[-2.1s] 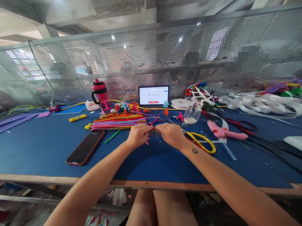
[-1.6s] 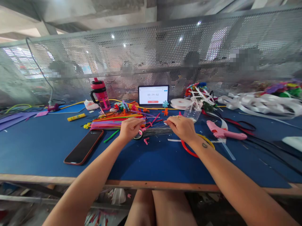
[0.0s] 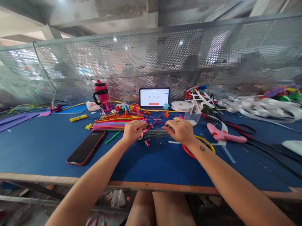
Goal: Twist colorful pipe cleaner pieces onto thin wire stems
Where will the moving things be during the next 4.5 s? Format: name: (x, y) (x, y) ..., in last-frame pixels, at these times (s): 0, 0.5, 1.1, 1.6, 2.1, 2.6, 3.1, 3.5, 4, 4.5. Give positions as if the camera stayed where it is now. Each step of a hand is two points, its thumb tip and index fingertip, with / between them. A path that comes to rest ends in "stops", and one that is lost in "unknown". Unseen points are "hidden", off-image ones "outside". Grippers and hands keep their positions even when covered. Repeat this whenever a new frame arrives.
thin wire stem: (156, 124) (155, 120) (157, 118) (157, 118) (156, 118) (156, 118) (156, 118) (156, 118) (153, 121) (154, 121)
left hand: (145, 125)/(148, 125) (140, 123)/(144, 122) (133, 119)/(137, 118) (134, 118)/(136, 118) (134, 118)/(136, 118) (133, 118)/(136, 117) (134, 118)/(136, 117) (134, 118)/(137, 118) (139, 121)/(141, 120) (139, 122)/(141, 121)
right hand: (164, 127)/(167, 127) (169, 123)/(168, 119) (179, 117)/(179, 119) (178, 120)/(179, 118) (178, 119)/(179, 122) (176, 120)/(178, 121) (178, 119)/(180, 124) (177, 119)/(179, 124) (165, 125)/(167, 125) (168, 124)/(169, 124)

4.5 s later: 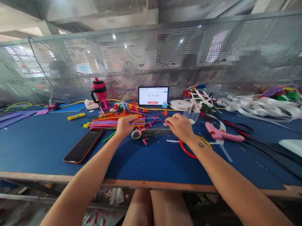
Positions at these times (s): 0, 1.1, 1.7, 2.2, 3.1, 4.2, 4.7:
thin wire stem: (152, 120) (154, 125) (154, 126) (155, 127) stops
left hand: (137, 120)/(139, 120) (146, 126)/(149, 126) (147, 127)/(150, 127) (152, 132)/(154, 129) (148, 131)/(151, 130) stops
right hand: (166, 122)/(167, 123) (160, 125)/(161, 126) (161, 126)/(161, 127) (159, 129)/(159, 130) (158, 129)/(160, 130) (157, 129)/(159, 129) (158, 129)/(157, 130)

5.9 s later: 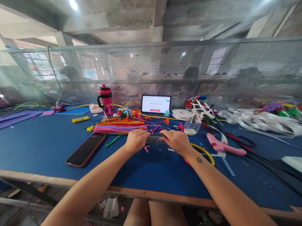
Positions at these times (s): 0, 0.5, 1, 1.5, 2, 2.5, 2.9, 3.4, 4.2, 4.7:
left hand: (148, 135)/(151, 135) (147, 135)/(150, 133) (147, 135)/(150, 133) (147, 135)/(150, 133) (149, 137)/(151, 136) (149, 138)/(152, 136) (150, 139)/(153, 137) (152, 139)/(153, 140) (153, 140)/(154, 140) (151, 138)/(153, 137)

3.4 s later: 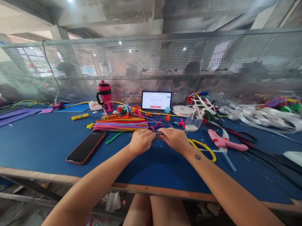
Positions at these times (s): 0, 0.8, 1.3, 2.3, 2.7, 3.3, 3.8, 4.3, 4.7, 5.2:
left hand: (153, 136)/(155, 136) (154, 136)/(155, 136) (152, 134)/(154, 133) (150, 132)/(152, 130) stops
right hand: (160, 135)/(160, 133) (159, 135)/(160, 134) (163, 133)/(164, 132) (166, 131)/(167, 129) (166, 130)/(167, 131) (165, 132)/(166, 135) (162, 135)/(163, 132) (165, 131)/(166, 133) (164, 133)/(165, 131) (166, 132)/(168, 134)

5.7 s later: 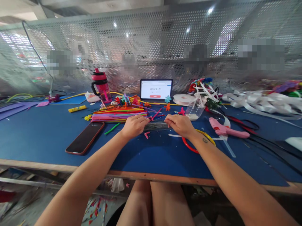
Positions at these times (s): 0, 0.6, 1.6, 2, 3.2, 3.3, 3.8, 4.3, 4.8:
thin wire stem: (157, 120) (156, 120) (154, 124) (156, 123) (158, 119) (157, 116) (154, 116) (151, 118) (156, 119)
left hand: (147, 122)/(150, 120) (146, 123)/(150, 121) (151, 127)/(153, 127) (151, 127)/(155, 125) (149, 122)/(151, 119) (146, 120)/(148, 116) (136, 115)/(142, 115) (131, 118)/(137, 117) (139, 130)/(140, 131)
right hand: (165, 120)/(168, 125) (163, 123)/(164, 122) (157, 125)/(156, 124) (162, 123)/(161, 127) (167, 121)/(165, 123) (171, 118)/(168, 120) (171, 119)/(168, 119) (166, 123)/(164, 122) (171, 117)/(169, 117)

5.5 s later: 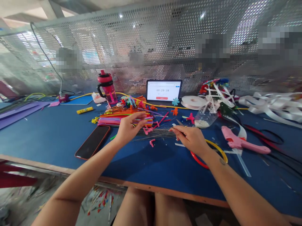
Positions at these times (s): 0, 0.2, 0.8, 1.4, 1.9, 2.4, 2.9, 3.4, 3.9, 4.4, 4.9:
short bent pink pipe cleaner piece: (151, 143) (151, 143) (151, 143) (163, 128) (162, 131) (162, 130) (161, 132) stops
left hand: (146, 121)/(146, 114) (150, 111)/(151, 108) (156, 134)/(165, 131) (151, 139)/(159, 135) (154, 137)/(159, 129) (152, 135)/(158, 128) (153, 134)/(157, 131) (154, 136)/(160, 132) stops
right hand: (173, 130)/(170, 132) (172, 131)/(169, 134) (158, 145)/(159, 140) (167, 129)/(165, 132) (165, 132)/(167, 137) (166, 132)/(167, 137) (165, 133)/(161, 135) (165, 130)/(162, 135) (164, 132)/(163, 137) stops

